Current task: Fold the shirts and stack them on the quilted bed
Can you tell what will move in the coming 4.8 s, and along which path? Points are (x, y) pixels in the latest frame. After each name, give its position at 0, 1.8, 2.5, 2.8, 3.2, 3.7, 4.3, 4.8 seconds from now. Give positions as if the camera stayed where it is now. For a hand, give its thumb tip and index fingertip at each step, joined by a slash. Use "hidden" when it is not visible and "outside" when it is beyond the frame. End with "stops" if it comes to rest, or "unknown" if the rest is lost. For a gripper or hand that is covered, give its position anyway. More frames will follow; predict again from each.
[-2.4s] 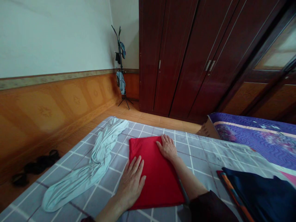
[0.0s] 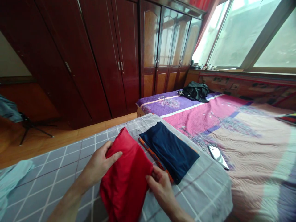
folded red shirt: (126, 176) (131, 137) stops
pale blue T-shirt: (12, 182) outside (69, 196) (71, 194) (62, 196) (61, 196) (56, 202) (57, 205)
left hand: (123, 151)/(120, 146) (19, 214)/(23, 206) (35, 197)/(35, 196) (51, 193)/(57, 193) (18, 199)/(19, 194) (43, 197)/(45, 199) (82, 196)/(85, 195) (96, 201)/(98, 198)
right hand: (144, 176)/(142, 174) (91, 198)/(94, 192) (111, 143)/(115, 142) (111, 147)/(114, 145) (105, 151)/(107, 149) (116, 139)/(114, 136) (93, 156)/(91, 159) (99, 154)/(100, 154)

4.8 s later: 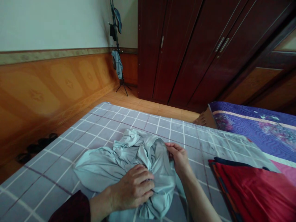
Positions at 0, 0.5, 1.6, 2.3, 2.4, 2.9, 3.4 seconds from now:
left hand: (153, 193)/(154, 191) (149, 192)/(155, 195) (124, 141)/(123, 139) (129, 143)/(129, 137) (132, 146)/(131, 137) (135, 143)/(135, 139) (121, 133)/(123, 137)
right hand: (166, 147)/(165, 146) (170, 149)/(170, 137) (193, 140)/(193, 145) (184, 140)/(178, 137) (183, 141)/(178, 140) (192, 142)/(185, 142) (184, 140)/(184, 147)

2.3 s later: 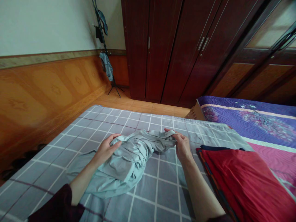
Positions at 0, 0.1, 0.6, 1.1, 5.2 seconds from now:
pale blue T-shirt: (126, 159) (126, 160) (124, 162) (123, 159) (128, 171)
left hand: (121, 142)/(121, 136) (124, 144)/(124, 136) (127, 141)/(127, 137) (112, 133)/(114, 136) (82, 160)/(86, 162)
right hand: (171, 133)/(167, 131) (171, 133)/(166, 133) (177, 133)/(171, 133) (171, 132)/(172, 139) (169, 180)/(167, 177)

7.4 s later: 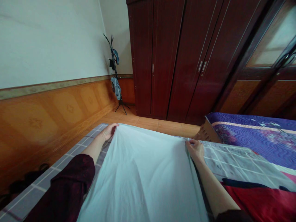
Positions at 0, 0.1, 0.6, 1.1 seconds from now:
pale blue T-shirt: (146, 179) (146, 181) (151, 181) (152, 182)
left hand: (120, 126)/(120, 129) (119, 129)/(118, 131) (126, 124)/(125, 124) unknown

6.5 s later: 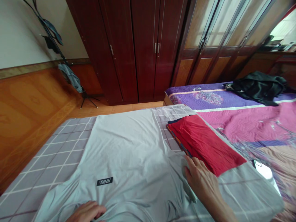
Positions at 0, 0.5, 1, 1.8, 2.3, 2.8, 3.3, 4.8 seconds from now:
pale blue T-shirt: (127, 170) (127, 170) (127, 170) (136, 155) (138, 151) (136, 147) (137, 147) (136, 151)
right hand: (186, 167)/(183, 162) (168, 147)/(169, 149) (169, 143)/(169, 145) (156, 160)/(151, 151) (126, 183)/(119, 173) (125, 185)/(118, 173) (114, 220)/(100, 214) outside

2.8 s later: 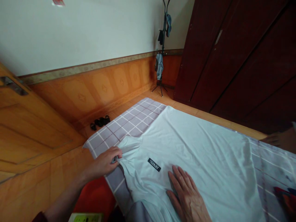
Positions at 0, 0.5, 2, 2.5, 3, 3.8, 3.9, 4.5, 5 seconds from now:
pale blue T-shirt: (190, 163) (190, 164) (189, 168) (192, 169) (193, 168) (193, 172) (192, 172) (191, 169) (183, 168)
left hand: (115, 162)/(120, 162) (117, 150)/(116, 148) (154, 152)/(156, 145) (129, 176)/(130, 175) (129, 185)/(133, 173) (124, 177)/(133, 168) (121, 177)/(131, 169) (128, 169)/(133, 168) (144, 142)/(152, 139)
right hand: (169, 191)/(168, 173) (154, 211)/(148, 191) (121, 196)/(124, 196) (160, 150)/(162, 145) (159, 149)/(160, 145) (159, 150)/(160, 145) (159, 150)/(160, 145) (160, 150)/(161, 141) (160, 150)/(160, 139)

